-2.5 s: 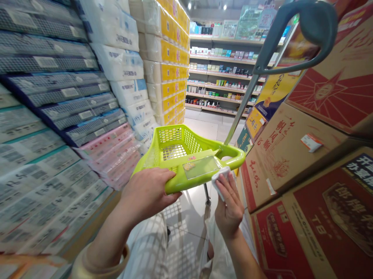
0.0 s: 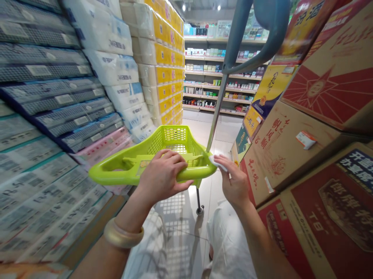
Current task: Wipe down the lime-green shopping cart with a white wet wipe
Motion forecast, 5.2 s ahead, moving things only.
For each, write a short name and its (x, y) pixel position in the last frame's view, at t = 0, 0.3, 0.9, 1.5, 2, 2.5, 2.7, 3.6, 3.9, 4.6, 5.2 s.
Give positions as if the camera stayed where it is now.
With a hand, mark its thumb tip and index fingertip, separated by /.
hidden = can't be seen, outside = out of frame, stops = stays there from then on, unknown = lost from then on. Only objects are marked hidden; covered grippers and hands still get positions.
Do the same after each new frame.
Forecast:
lime-green shopping cart: (170, 151) (172, 150) (173, 151) (174, 150) (175, 156) (175, 152) (175, 152) (178, 153) (175, 157) (179, 159) (186, 158)
white wet wipe: (217, 163) (199, 169) (210, 170) (207, 179) (213, 175) (200, 182) (201, 176) (192, 171) (193, 170) (188, 176) (190, 185)
left hand: (193, 181)/(188, 170) (191, 182)/(188, 171) (193, 187)/(187, 174) (187, 189)/(183, 177) (176, 194)/(178, 179) (190, 182)/(190, 158) (196, 172)/(196, 157) (182, 179)/(185, 163) (178, 184)/(182, 169) (171, 191)/(177, 176) (174, 190)/(173, 174)
right hand: (218, 168)/(210, 163) (208, 176)/(196, 171) (215, 176)/(206, 170) (214, 186)/(206, 182) (216, 180)/(208, 178) (208, 190)/(199, 186) (205, 185)/(198, 179) (189, 176)/(185, 163) (185, 188)/(200, 160) (184, 199)/(188, 169) (196, 197)/(192, 184)

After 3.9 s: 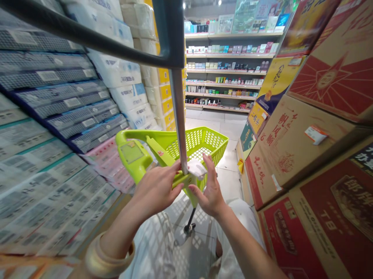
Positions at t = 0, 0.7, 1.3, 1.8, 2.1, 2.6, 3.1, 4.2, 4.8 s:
lime-green shopping cart: (178, 155) (182, 157) (189, 156) (186, 158) (185, 159) (183, 158) (184, 157) (185, 159) (188, 160)
white wet wipe: (196, 168) (191, 173) (194, 183) (192, 192) (188, 189) (192, 187) (185, 179) (190, 175) (193, 177)
left hand: (182, 182)/(185, 167) (176, 189)/(180, 174) (178, 188)/(177, 172) unknown
right hand: (189, 185)/(203, 158) (188, 196)/(191, 167) (200, 195)/(196, 182) (194, 202)/(191, 188) (190, 199)/(188, 186) (192, 192)/(190, 183) (194, 188)/(187, 179) (194, 185)/(186, 176) (191, 186)/(181, 179)

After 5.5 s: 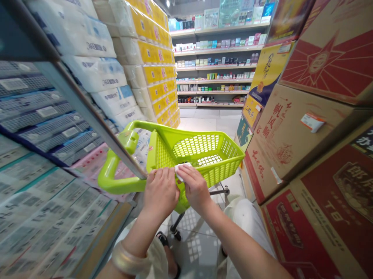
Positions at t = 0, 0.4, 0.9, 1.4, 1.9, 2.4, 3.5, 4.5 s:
lime-green shopping cart: (181, 157) (180, 149) (179, 147) (180, 146) (179, 146) (178, 146) (174, 147) (162, 149)
white wet wipe: (182, 170) (183, 158) (196, 149) (198, 147) (202, 146) (203, 146) (198, 152) (199, 148)
left hand: (174, 183)/(174, 173) (169, 168)/(170, 161) (171, 158)/(172, 148) (176, 157)/(177, 151) (177, 157)/(178, 151) (175, 156)/(176, 151) (181, 155)/(180, 152) (171, 158)/(171, 157)
right hand: (189, 176)/(177, 169) (189, 162)/(181, 156) (200, 154)/(192, 147) (201, 152)/(193, 145) (204, 152)/(196, 145) (205, 152)/(198, 145) (204, 157)/(195, 150) (201, 154)/(193, 148)

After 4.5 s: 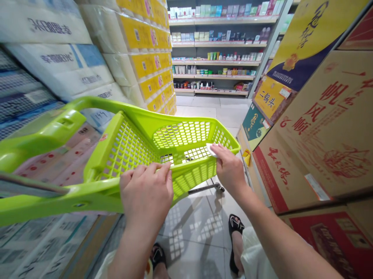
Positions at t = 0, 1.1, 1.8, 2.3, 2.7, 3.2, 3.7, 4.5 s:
lime-green shopping cart: (153, 153) (160, 155) (159, 152) (161, 152) (164, 152) stops
white wet wipe: (212, 150) (194, 165) (227, 152) (224, 151) (214, 154) (192, 159) (195, 160) (195, 158)
left hand: (170, 171)/(169, 166) (174, 170)/(175, 168) (172, 166)/(172, 160) (189, 170)/(192, 158) (187, 169)/(188, 148) (186, 172)/(188, 148) (186, 172)/(187, 149) (175, 171)/(179, 157)
right hand: (215, 160)/(203, 149) (207, 171)/(190, 162) (231, 161)/(218, 151) (229, 160)/(215, 152) (218, 164)/(204, 154) (198, 169)/(185, 162) (204, 169)/(190, 160) (201, 168)/(186, 160)

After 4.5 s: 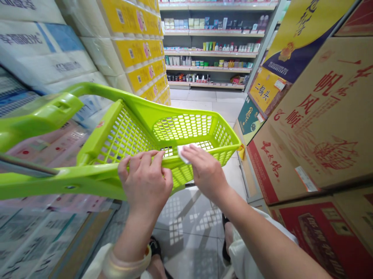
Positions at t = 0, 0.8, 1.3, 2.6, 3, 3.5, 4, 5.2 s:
white wet wipe: (185, 153) (197, 148) (190, 153) (202, 153) (207, 150) (221, 143) (229, 142) (234, 143)
left hand: (163, 167)/(168, 152) (165, 166)/(169, 151) (163, 166)/(168, 150) (184, 166)/(187, 150) stops
right hand: (191, 163)/(176, 155) (198, 160)/(184, 150) (200, 161)/(186, 152) (214, 160)/(199, 152) (219, 157)/(205, 148) (227, 153)/(213, 145) (230, 151)/(218, 143) (236, 153)/(224, 143)

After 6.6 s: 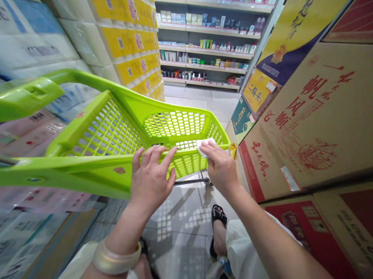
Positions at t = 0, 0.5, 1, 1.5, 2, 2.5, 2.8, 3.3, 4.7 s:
lime-green shopping cart: (140, 140) (140, 140) (140, 141) (142, 141) (144, 140) (143, 134) (146, 129) (148, 128) (165, 130)
white wet wipe: (205, 146) (197, 148) (208, 144) (224, 143) (229, 142) (222, 148) (213, 151) (197, 159) (190, 175)
left hand: (173, 166)/(176, 149) (173, 167)/(176, 149) (173, 167)/(176, 149) (172, 168)/(176, 149) (172, 167)/(177, 149) (164, 159)/(169, 145) (157, 159)/(154, 134) (182, 173)/(180, 149) (184, 181)/(182, 162)
right hand: (214, 155)/(200, 147) (209, 155)/(195, 148) (215, 152)/(203, 144) (225, 151)/(215, 142) (232, 148)/(224, 141) (227, 153)/(219, 149) (218, 160)/(206, 151) (203, 169)/(190, 162) (197, 185)/(182, 177)

